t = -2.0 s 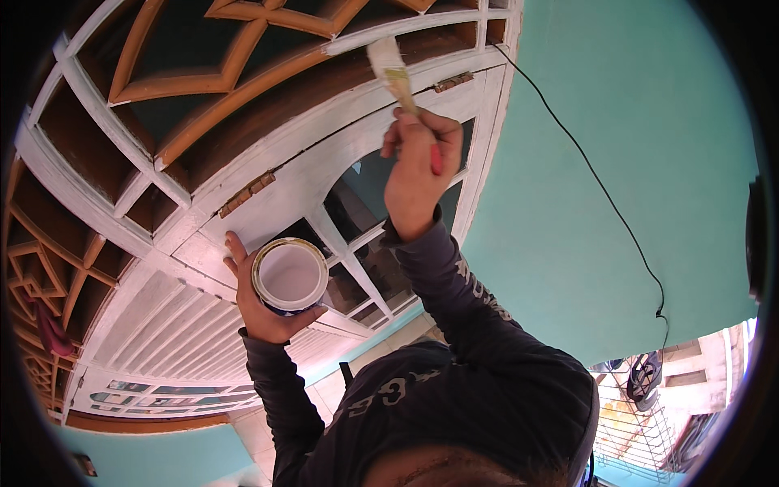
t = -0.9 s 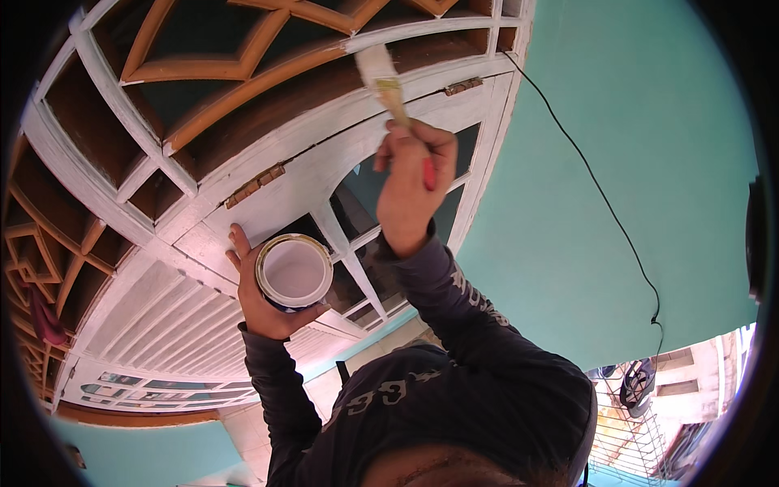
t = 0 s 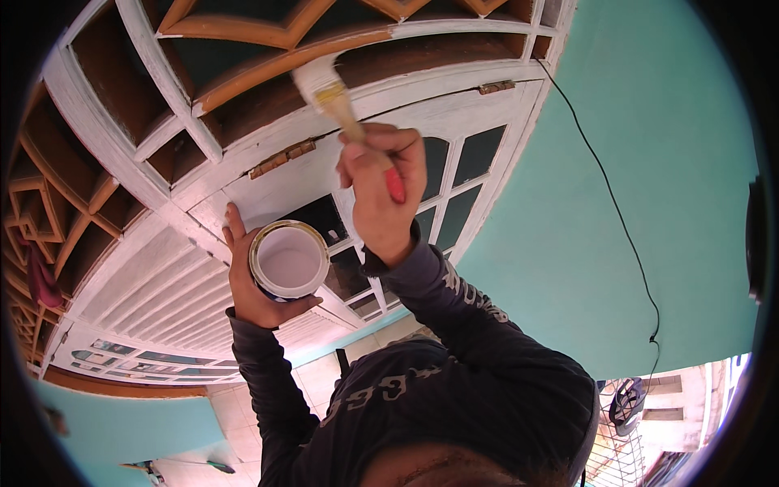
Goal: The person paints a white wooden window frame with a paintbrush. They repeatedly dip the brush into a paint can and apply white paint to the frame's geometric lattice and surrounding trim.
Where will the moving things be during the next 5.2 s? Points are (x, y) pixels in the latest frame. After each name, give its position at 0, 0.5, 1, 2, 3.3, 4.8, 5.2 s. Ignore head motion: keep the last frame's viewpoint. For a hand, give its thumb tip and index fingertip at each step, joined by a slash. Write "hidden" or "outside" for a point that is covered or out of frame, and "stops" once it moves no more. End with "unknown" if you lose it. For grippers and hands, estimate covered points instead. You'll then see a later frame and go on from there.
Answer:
paintbrush with red-tipped wooden handle: (349, 124) (352, 133) (407, 125) (310, 143) (313, 311) (314, 297) (323, 287)
small blue can of white paint: (290, 261) (287, 262) (289, 262) (289, 260) (307, 298) (310, 293) (310, 285)
left hand: (309, 298)/(277, 232) (309, 299)/(276, 233) (311, 298)/(276, 232) (312, 295)/(273, 227) (340, 317)/(269, 276) (345, 312)/(275, 268) (342, 306)/(279, 265)
right hand: (355, 151)/(373, 139) (378, 161)/(392, 152) (399, 148)/(415, 141) (333, 164)/(348, 151) (320, 306)/(309, 304) (315, 301)/(305, 295) (331, 290)/(316, 286)

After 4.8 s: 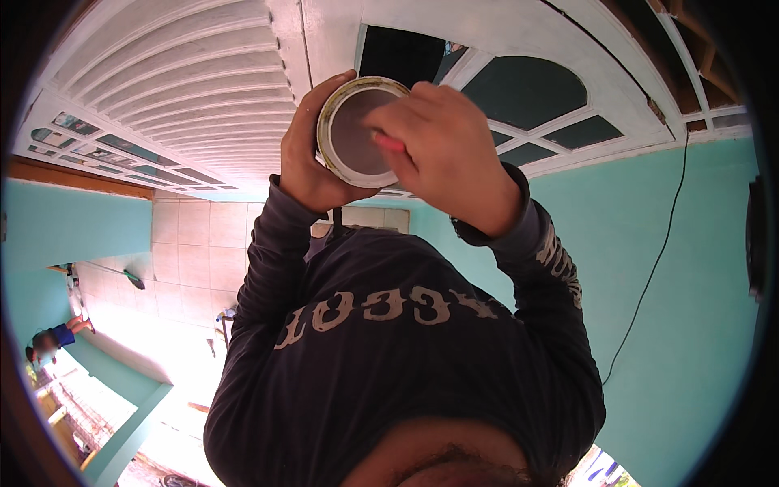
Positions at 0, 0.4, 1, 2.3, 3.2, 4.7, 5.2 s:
paintbrush with red-tipped wooden handle: (381, 139) (414, 134) (430, 118) (431, 117) (440, 94) (481, 119) (464, 108)
small blue can of white paint: (369, 131) (372, 123) (377, 117) (361, 127) (354, 123) (367, 121) (372, 126)
left hand: (391, 178)/(348, 77) (389, 168)/(351, 78) (387, 152)/(359, 71) (368, 160)/(339, 81) (362, 158)/(328, 80) (372, 160)/(341, 76) (372, 162)/(349, 80)
right hand: (377, 144)/(374, 129) (417, 144)/(412, 128) (423, 132)/(428, 115) (462, 124)/(447, 116) (462, 110)/(450, 85) (527, 133)/(515, 134) (494, 126)/(494, 115)

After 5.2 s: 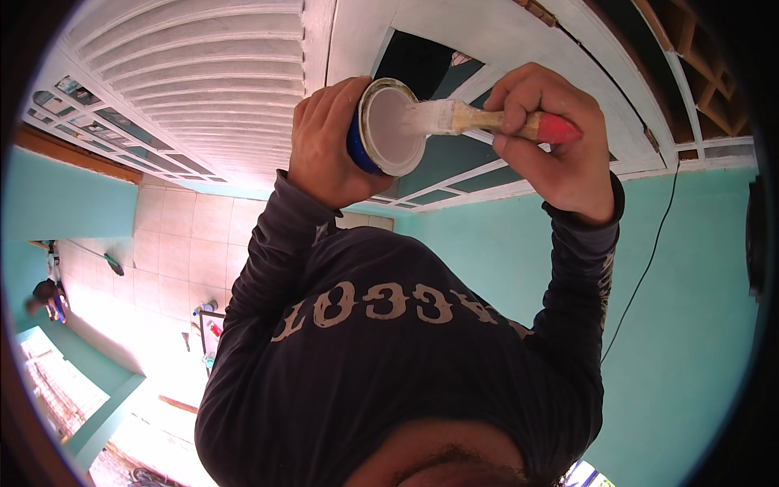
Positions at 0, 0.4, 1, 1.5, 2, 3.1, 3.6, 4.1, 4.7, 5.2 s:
paintbrush with red-tipped wooden handle: (486, 121) (482, 133) (493, 116) (603, 133) (639, 120) (702, 88) (683, 72) (665, 73) (655, 74) (685, 123)
small blue can of white paint: (387, 128) (390, 129) (399, 103) (397, 77) (403, 70) stops
left hand: (381, 164)/(373, 80) (386, 164)/(378, 77) (402, 153)/(384, 56) (404, 132)/(401, 26) (397, 123)/(417, 33) (395, 127)/(417, 39) (392, 128)/(416, 38) (395, 123)/(418, 40) stops
right hand: (510, 141)/(514, 130) (499, 146)/(504, 133) (520, 122)/(523, 113) (623, 167)/(621, 148) (643, 154)/(643, 141) (715, 93)/(708, 94) (688, 77)/(698, 94) (669, 79)/(679, 98) (638, 77)/(663, 98) (670, 107)/(681, 126)

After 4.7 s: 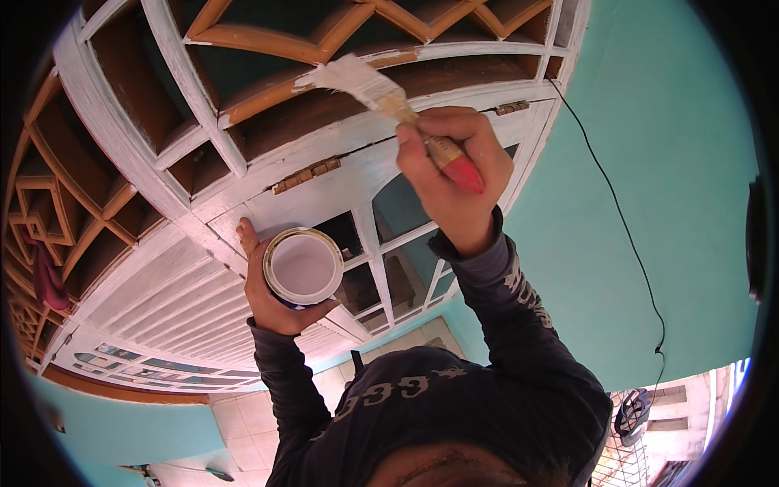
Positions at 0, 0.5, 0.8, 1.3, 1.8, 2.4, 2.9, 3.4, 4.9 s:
paintbrush with red-tipped wooden handle: (405, 116) (473, 102) (474, 96) (410, 111) (472, 73) (503, 83) (474, 82) (431, 36) (417, 137)
left hand: (328, 296)/(297, 240) (327, 297)/(297, 241) (327, 298)/(297, 242) (329, 297)/(295, 242) (327, 300)/(292, 242) (330, 298)/(292, 241) (326, 297)/(296, 242) (325, 297)/(294, 241) (317, 311)/(293, 254)
right hand: (400, 137)/(427, 126) (449, 111)/(473, 109) (464, 102)/(487, 103) (405, 116)/(434, 108) (483, 69)/(497, 73) (491, 88)/(509, 90) (464, 79)/(487, 82) (427, 22)/(463, 31) (369, 161)/(393, 142)

